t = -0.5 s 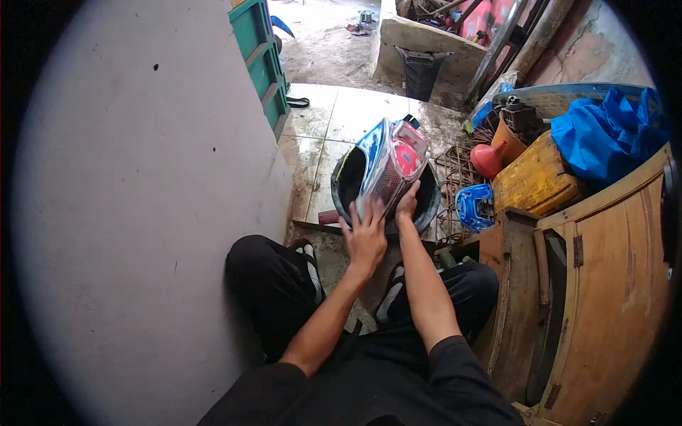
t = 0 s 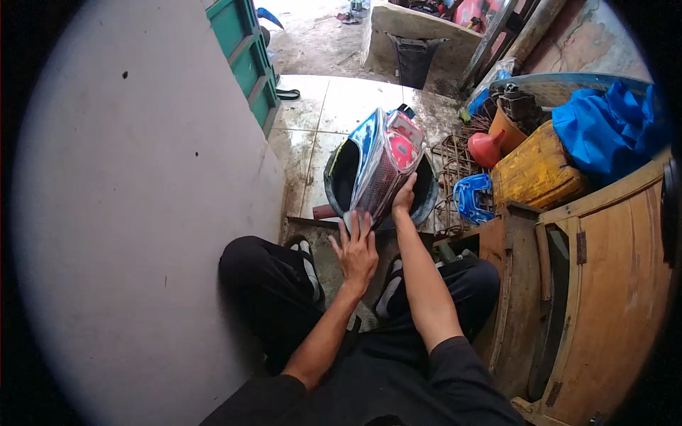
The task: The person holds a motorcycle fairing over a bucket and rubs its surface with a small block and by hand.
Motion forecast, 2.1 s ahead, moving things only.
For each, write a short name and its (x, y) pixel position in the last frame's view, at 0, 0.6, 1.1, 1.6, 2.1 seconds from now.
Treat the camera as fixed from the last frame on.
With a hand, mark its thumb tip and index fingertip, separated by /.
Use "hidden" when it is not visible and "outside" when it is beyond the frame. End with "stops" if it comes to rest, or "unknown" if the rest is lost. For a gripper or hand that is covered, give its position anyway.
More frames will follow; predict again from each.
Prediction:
small grey scrubbing block: (353, 222) (350, 212) (360, 216) (385, 176) (386, 161)
left hand: (371, 234)/(367, 214) (371, 221)/(367, 203) (378, 228)/(376, 208) (403, 197)/(401, 175) (410, 181)/(399, 156)
right hand: (417, 172)/(400, 184) (417, 173)/(402, 180) (417, 172)/(399, 180) (393, 176)/(400, 175) (411, 173)/(390, 180)

